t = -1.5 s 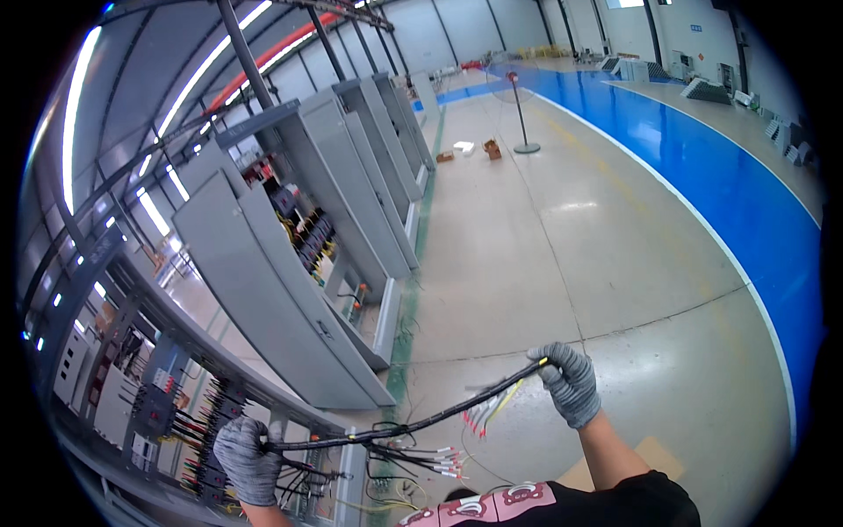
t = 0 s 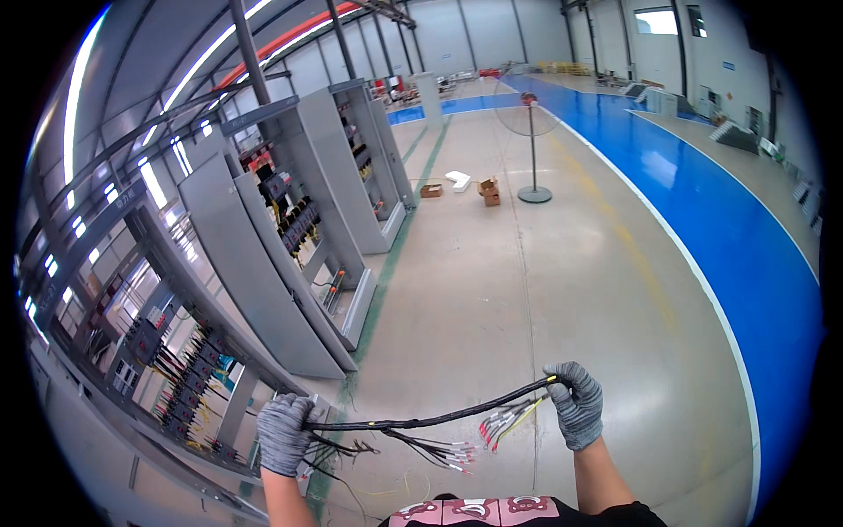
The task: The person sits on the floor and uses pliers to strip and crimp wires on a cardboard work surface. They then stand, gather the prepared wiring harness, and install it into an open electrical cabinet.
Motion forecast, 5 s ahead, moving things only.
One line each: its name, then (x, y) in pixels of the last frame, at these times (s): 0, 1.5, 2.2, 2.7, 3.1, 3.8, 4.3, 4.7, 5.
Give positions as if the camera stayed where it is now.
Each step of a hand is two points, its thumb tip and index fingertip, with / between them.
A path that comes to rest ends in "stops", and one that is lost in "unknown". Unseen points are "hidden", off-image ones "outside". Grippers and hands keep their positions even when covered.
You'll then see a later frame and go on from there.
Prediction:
black wiring harness: (428, 422) (423, 134) (414, 124) (387, 122) (368, 118) (332, 113) (315, 119) stops
left hand: (317, 414)/(308, 408) (381, 187)/(378, 185) (414, 155)/(412, 158) (381, 149)/(379, 152) (367, 142)/(365, 147) (333, 136)/(329, 139) (313, 141)/(309, 144) stops
right hand: (548, 385)/(550, 371) (455, 151)/(454, 146) (433, 126)/(432, 123) (408, 139)/(405, 139) (394, 117)/(393, 116) (330, 102)/(329, 101) (314, 106)/(312, 106) (311, 102)/(306, 101) (311, 108)/(311, 108)

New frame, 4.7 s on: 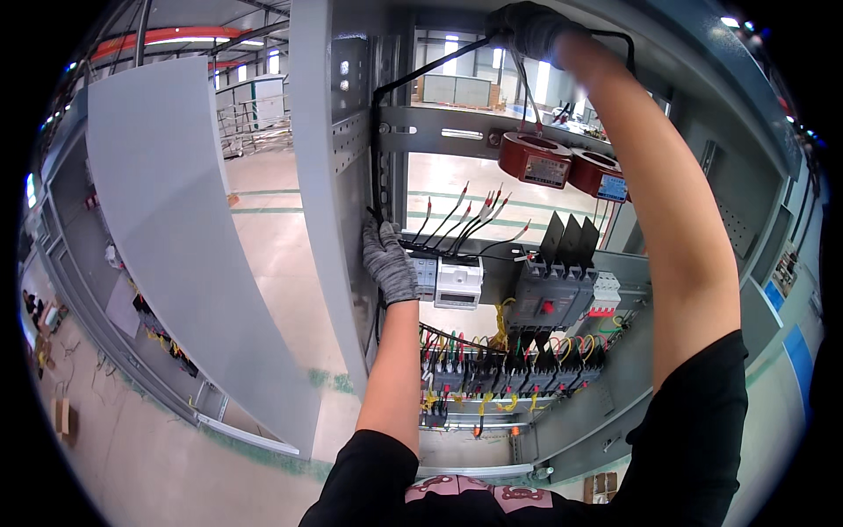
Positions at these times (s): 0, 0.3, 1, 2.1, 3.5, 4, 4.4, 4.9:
black wiring harness: (375, 138) (381, 139) (372, 162) (382, 220) (425, 198) (476, 242) stops
left hand: (385, 221)/(378, 215) (391, 223)/(382, 215) (388, 230)/(381, 222) (419, 342)/(404, 324) (454, 390)/(431, 355) (427, 512)/(427, 504) (468, 516)/(473, 511) outside
right hand: (493, 43)/(489, 32) (516, 80)/(522, 81) (426, 126)/(405, 97) (405, 125)/(411, 115) (492, 102)/(485, 90) (504, 413)/(491, 395) (514, 518)/(508, 513) outside

